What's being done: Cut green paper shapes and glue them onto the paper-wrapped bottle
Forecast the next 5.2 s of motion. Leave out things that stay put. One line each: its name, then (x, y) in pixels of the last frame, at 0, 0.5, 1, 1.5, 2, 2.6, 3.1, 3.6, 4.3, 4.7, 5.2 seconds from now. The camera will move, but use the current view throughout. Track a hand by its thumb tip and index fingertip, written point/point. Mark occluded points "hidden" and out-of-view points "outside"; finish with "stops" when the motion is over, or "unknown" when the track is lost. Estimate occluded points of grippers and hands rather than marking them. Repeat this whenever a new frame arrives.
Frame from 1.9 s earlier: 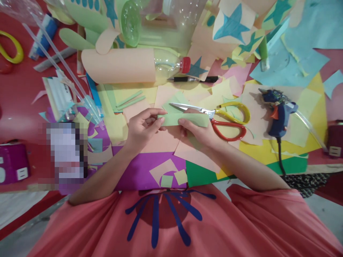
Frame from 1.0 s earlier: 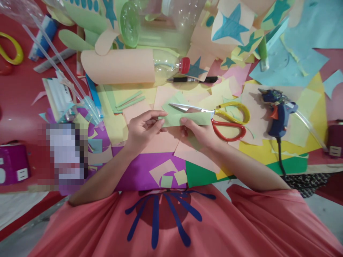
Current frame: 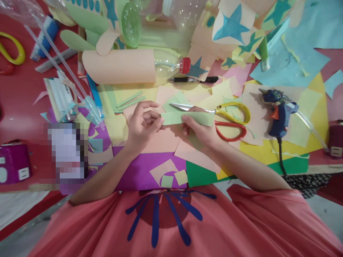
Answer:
light green paper strip: (185, 118) (186, 118) (185, 118) (182, 119) (174, 126) (171, 127) (172, 121) (173, 122) (173, 121) (173, 120) (174, 124)
left hand: (166, 119)/(159, 110) (163, 120)/(164, 122) (168, 118)/(164, 103) (171, 115)/(170, 125) (172, 119)/(173, 125) (175, 128)/(178, 123) (171, 123)/(171, 115) (172, 121)/(170, 116) (169, 117)/(169, 115) (168, 117)/(168, 114) (169, 122)/(169, 113)
right hand: (178, 115)/(185, 123) (179, 114)/(186, 123) (181, 114)/(185, 124) (179, 124)/(180, 123) (178, 122)/(179, 125) (178, 123)/(179, 127) (180, 119)/(185, 126) (181, 117)/(186, 129) (184, 115)/(186, 131) (179, 117)/(184, 129) (181, 119)/(183, 128)

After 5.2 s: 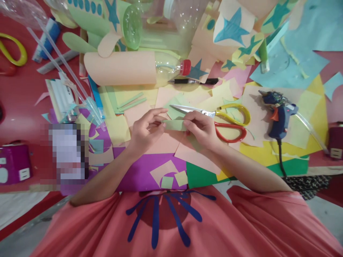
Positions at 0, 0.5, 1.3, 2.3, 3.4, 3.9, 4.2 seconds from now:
light green paper strip: (175, 125) (178, 138) (174, 133) (166, 126) (165, 123) stops
scissors with red and yellow handles: (212, 115) (212, 115) (212, 115) (212, 115) (227, 110) (213, 141) (210, 146)
left hand: (169, 123)/(170, 114) (173, 133)/(177, 137) (179, 136)/(182, 137) (169, 126)/(171, 132) (173, 121)/(172, 129) (174, 122)/(171, 130) (176, 121)/(171, 132)
right hand: (182, 120)/(184, 129) (174, 131)/(174, 126) (178, 127)/(181, 126) (193, 127)/(189, 127) (228, 128)/(226, 110) (230, 161)/(211, 153) (222, 161)/(203, 155)

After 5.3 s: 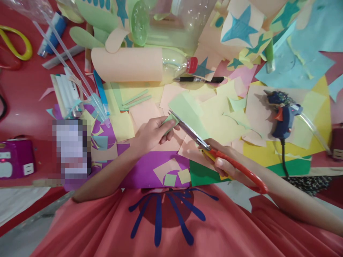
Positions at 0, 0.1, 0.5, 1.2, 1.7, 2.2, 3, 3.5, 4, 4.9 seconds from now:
light green paper strip: (170, 123) (171, 123) (170, 123) (169, 125) (169, 124) (168, 117) (174, 121) (181, 119) (180, 120) (177, 121)
scissors with red and yellow handles: (205, 146) (204, 146) (204, 146) (204, 146) (223, 131) (223, 96) (219, 94) stops
left hand: (179, 121)/(176, 131) (179, 121)/(176, 131) (179, 121)/(177, 131) (180, 124)/(174, 131) (180, 124)/(175, 130) (175, 114)/(175, 116) (180, 124)/(181, 113) (177, 127)/(172, 114) (176, 129)/(173, 125) (176, 126)/(177, 118)
right hand: (210, 160)/(197, 155) (209, 160)/(197, 156) (212, 162)/(196, 155) (211, 165)/(196, 153) (213, 139)/(213, 131) (231, 107)/(223, 94) (179, 115)/(179, 121) (184, 113)/(187, 119) (184, 115)/(186, 121) (190, 118)/(184, 119)

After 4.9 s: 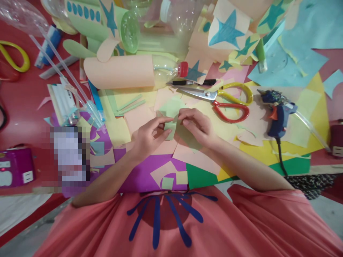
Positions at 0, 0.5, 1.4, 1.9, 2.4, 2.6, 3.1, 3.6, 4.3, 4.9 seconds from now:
light green paper strip: (172, 125) (172, 120) (177, 116) (169, 130) (168, 131) (168, 131) (168, 130) (172, 139) (174, 143) (174, 143)
scissors with red and yellow handles: (212, 96) (212, 96) (212, 96) (212, 96) (212, 96) (210, 97) (234, 114) (220, 133) (213, 135) (214, 136)
left hand: (171, 130)/(172, 121) (173, 130)/(171, 126) (174, 135)/(175, 127) (169, 130)/(172, 117) (168, 130)/(169, 115) (167, 129)/(170, 113) (166, 131)/(170, 111) (168, 135)/(176, 116) (172, 142)/(181, 122) (171, 142)/(181, 121)
right hand: (184, 121)/(178, 122) (184, 118)/(173, 112) (178, 125)/(177, 98) (188, 120)/(180, 110) (235, 111)/(223, 96) (231, 110)/(219, 92) (233, 125)/(231, 113) (216, 146)/(216, 130) (209, 146)/(206, 131) (214, 147)/(207, 131)

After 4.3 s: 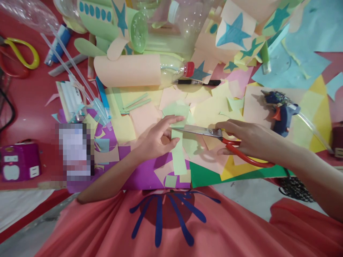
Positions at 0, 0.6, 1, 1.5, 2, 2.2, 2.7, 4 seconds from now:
light green paper strip: (178, 141) (178, 141) (175, 137) (171, 131) (175, 132) (175, 126) (177, 121) (182, 122)
scissors with red and yellow handles: (218, 133) (219, 134) (220, 129) (211, 102) stops
left hand: (176, 140)/(186, 120) (176, 140)/(186, 120) (173, 133)/(179, 112) (171, 122)/(166, 102) (177, 128)/(172, 105) (177, 131)/(176, 108) (176, 131)/(172, 104) (176, 133)/(174, 105)
right hand: (212, 145)/(209, 130) (217, 146)/(210, 130) (217, 137)/(215, 125) (218, 109)/(212, 99) (182, 137)/(175, 131) (173, 137)/(174, 136) (179, 128)/(187, 121) (178, 134)/(181, 113)

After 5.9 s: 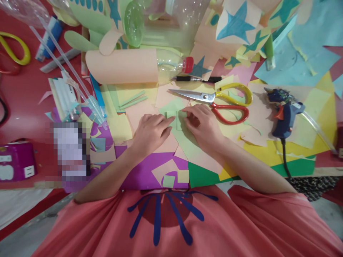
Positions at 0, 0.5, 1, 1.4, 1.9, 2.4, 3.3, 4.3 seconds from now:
black marker pen: (199, 79) (199, 79) (199, 79) (199, 79) (199, 79) (199, 79) (199, 79) (249, 100)
left hand: (168, 125)/(174, 119) (169, 126)/(175, 119) (172, 128)/(178, 126) (173, 129)/(177, 127) (173, 128)/(175, 124) (172, 128)/(176, 125) (173, 133)/(177, 128) (176, 139)/(180, 128)
right hand: (186, 118)/(179, 116) (185, 117)/(179, 115) (183, 122)/(177, 115) (180, 124)/(176, 117) (180, 125)/(174, 116) (179, 125)/(173, 114) (192, 103)/(182, 100) (231, 89)/(221, 96)

